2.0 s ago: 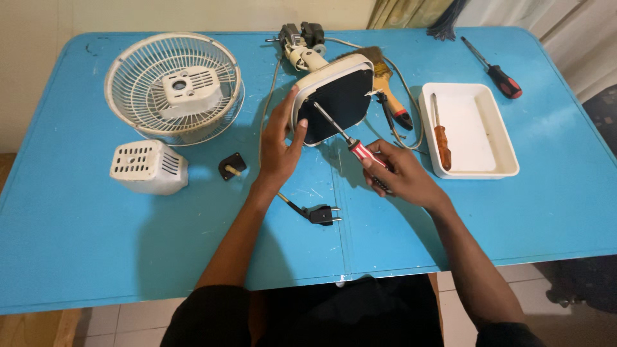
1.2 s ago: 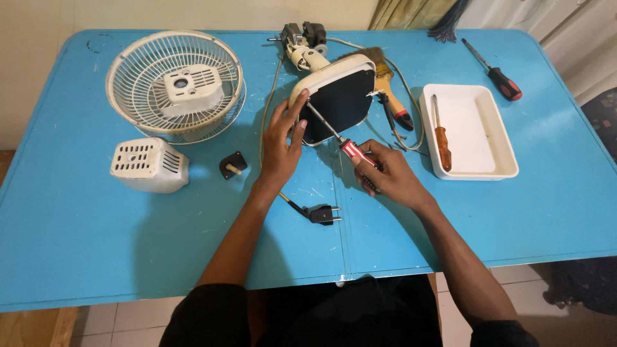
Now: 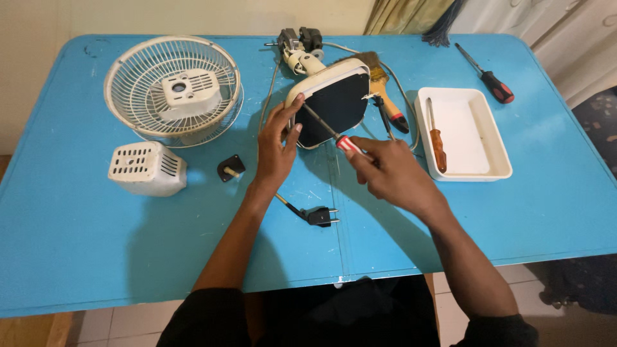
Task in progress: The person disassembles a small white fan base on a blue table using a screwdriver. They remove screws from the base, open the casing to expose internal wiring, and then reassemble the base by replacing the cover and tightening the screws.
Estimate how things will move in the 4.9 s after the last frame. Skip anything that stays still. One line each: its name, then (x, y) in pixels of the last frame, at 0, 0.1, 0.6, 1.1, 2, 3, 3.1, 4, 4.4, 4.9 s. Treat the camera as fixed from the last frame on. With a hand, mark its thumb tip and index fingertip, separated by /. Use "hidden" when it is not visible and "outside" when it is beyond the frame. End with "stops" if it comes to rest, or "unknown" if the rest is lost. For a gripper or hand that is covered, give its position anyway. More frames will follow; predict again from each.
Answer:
red and white flag-pattern screwdriver: (344, 144) (344, 144) (347, 137) stops
right hand: (352, 152)/(349, 160) (343, 153)/(347, 155) (361, 132)/(360, 108) (343, 159)/(362, 108) (359, 144)/(364, 133) (354, 149)/(362, 129) (356, 152)/(361, 124) (346, 161)/(363, 116) (343, 165)/(350, 126) (348, 169)/(359, 132)

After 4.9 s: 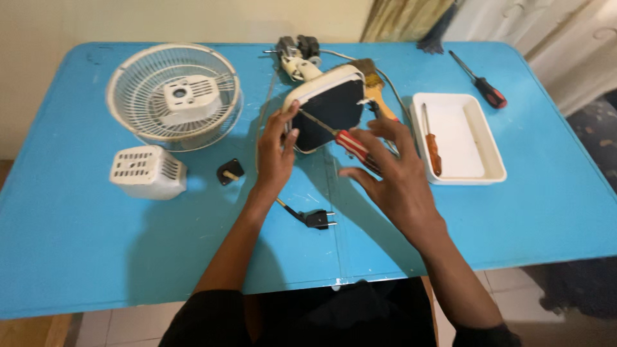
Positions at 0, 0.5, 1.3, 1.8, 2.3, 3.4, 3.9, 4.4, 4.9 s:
red and white flag-pattern screwdriver: (343, 138) (347, 136) (358, 152) (338, 177) stops
left hand: (297, 129)/(296, 101) (296, 119)/(297, 104) (297, 116)/(297, 104) (299, 121)/(299, 101) (299, 125)/(297, 107) stops
right hand: (347, 172)/(357, 136) (359, 159)/(363, 130) (376, 159)/(377, 144) (350, 185)/(350, 166) (315, 131)/(319, 117) (300, 117)/(303, 105) (301, 114)/(308, 109) (303, 119)/(306, 106) (351, 145)/(349, 136)

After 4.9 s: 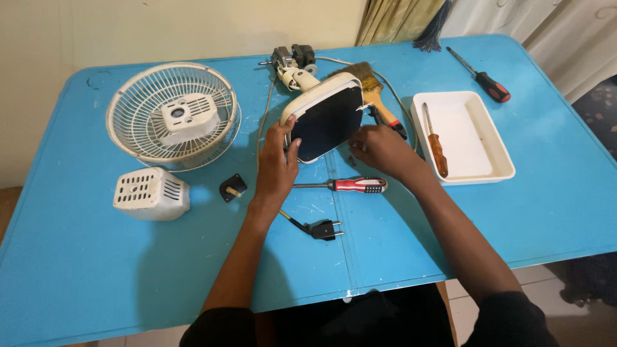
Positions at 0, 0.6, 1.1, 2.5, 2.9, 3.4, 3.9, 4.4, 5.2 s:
black base cover plate: (327, 122) (327, 122) (327, 122) (351, 118) (360, 123) (362, 127) (382, 136) (379, 156) (355, 155)
left hand: (299, 140)/(292, 120) (300, 140)/(293, 117) (300, 141)/(294, 116) (297, 139)/(294, 119) (298, 139)/(294, 119) (307, 143)/(300, 124) (312, 157)/(305, 153) (310, 166)/(305, 160) (288, 138)/(282, 135)
right hand: (353, 152)/(350, 143) (358, 133)/(360, 129) (360, 115)/(365, 94) (371, 114)/(368, 108) (364, 120)/(376, 119) (369, 132)/(370, 126) (385, 145)/(369, 127) (379, 120)/(374, 111) (400, 146)/(372, 145)

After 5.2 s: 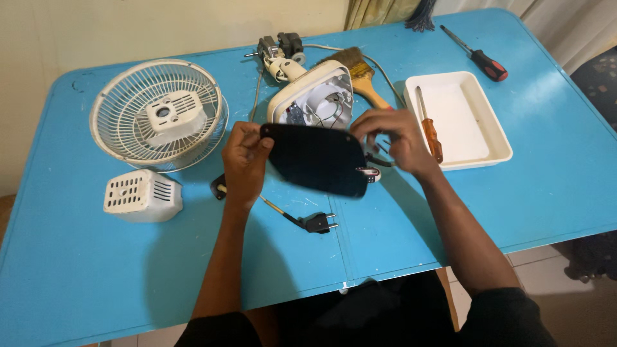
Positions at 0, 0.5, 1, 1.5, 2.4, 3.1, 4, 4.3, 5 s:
black base cover plate: (314, 159) (332, 119) (303, 149) (293, 144) (314, 129) (320, 122) (319, 124) (316, 122) (314, 120)
left hand: (272, 136)/(266, 133) (251, 140)/(278, 136) (273, 143)/(277, 123) (240, 141)/(266, 129) (274, 131)/(294, 143) (282, 134)/(306, 139) (293, 143)/(287, 157) (294, 142)/(280, 157) (292, 142)/(273, 156)
right hand: (384, 139)/(358, 139) (369, 126)/(363, 124) (348, 156)/(336, 132) (350, 156)/(353, 97) (364, 129)/(358, 125) (364, 120)/(368, 101) (355, 113)/(358, 103) (351, 109)/(357, 101) (348, 107)/(350, 98)

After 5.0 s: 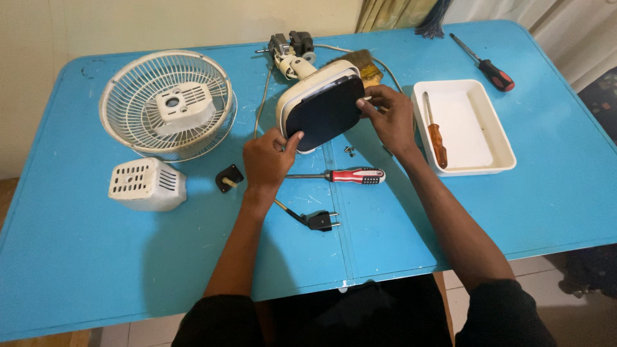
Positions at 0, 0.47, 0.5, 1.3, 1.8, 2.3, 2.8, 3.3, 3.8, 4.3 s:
black base cover plate: (325, 115) (323, 114) (323, 113) (322, 116) (325, 112) (325, 109) (323, 109) (310, 117) stops
left hand: (302, 135)/(282, 147) (299, 132)/(271, 100) (298, 132)/(272, 100) (297, 131)/(273, 100) stops
right hand: (360, 104)/(362, 95) (351, 106)/(367, 84) (349, 108)/(364, 83) (333, 96)/(331, 66) (345, 123)/(343, 73) (343, 122)/(346, 74) (335, 118)/(353, 42) (297, 115)/(291, 76) stops

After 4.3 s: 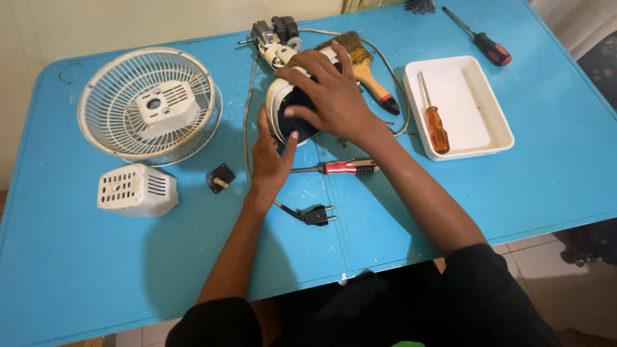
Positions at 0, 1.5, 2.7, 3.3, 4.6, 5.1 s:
red and white flag-pattern screwdriver: (329, 168) (329, 168) (329, 168) (331, 168) (333, 148) (332, 150)
black base cover plate: (299, 115) (315, 103) stops
small metal screw: hidden (344, 137) (324, 141) (310, 140) (275, 136) (276, 134)
left hand: (296, 133)/(263, 103) (294, 137)/(261, 98) (323, 148)/(327, 139) (313, 145)/(305, 147) (272, 142)/(274, 131) (273, 136)/(277, 127)
right hand: (285, 115)/(280, 73) (348, 145)/(344, 136) (328, 143)/(329, 135) (341, 188)/(338, 161) (335, 159)/(333, 144) (333, 159)/(327, 148)

